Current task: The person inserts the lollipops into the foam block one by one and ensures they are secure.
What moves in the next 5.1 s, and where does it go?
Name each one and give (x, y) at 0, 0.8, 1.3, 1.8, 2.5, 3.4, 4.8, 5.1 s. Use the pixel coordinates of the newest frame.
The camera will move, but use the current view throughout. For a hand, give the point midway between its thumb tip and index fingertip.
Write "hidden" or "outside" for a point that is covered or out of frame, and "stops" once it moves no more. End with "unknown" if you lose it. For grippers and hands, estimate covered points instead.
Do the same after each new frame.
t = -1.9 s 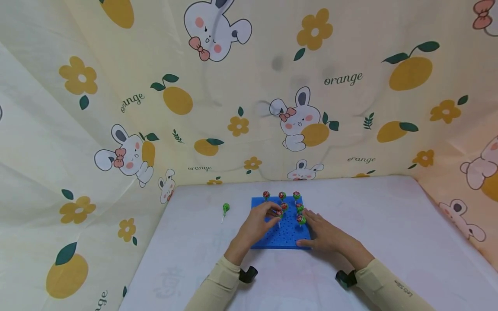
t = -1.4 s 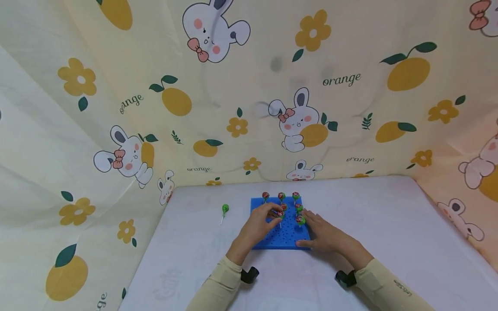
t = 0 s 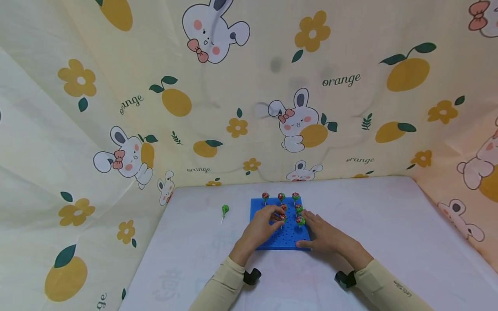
left hand: (289, 219) (290, 220) (289, 220) (288, 219) (277, 216) (255, 209) (234, 204) (232, 205)

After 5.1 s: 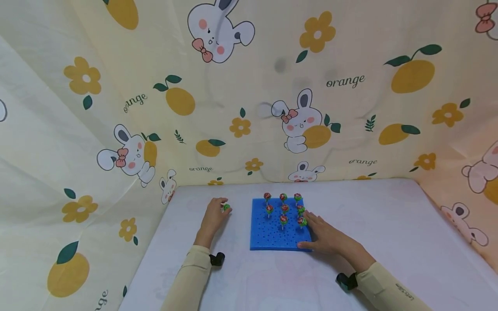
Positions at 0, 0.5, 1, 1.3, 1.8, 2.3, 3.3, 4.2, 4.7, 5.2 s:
green and red wrapped lollipop: (226, 208) (226, 208) (227, 209) (227, 210) (228, 211) (231, 209) (242, 209) (260, 214) (264, 214) (266, 214)
left hand: (234, 205) (233, 207) (234, 209) (234, 211) (235, 211) (239, 208) (250, 207) (267, 213) (271, 214) (273, 214)

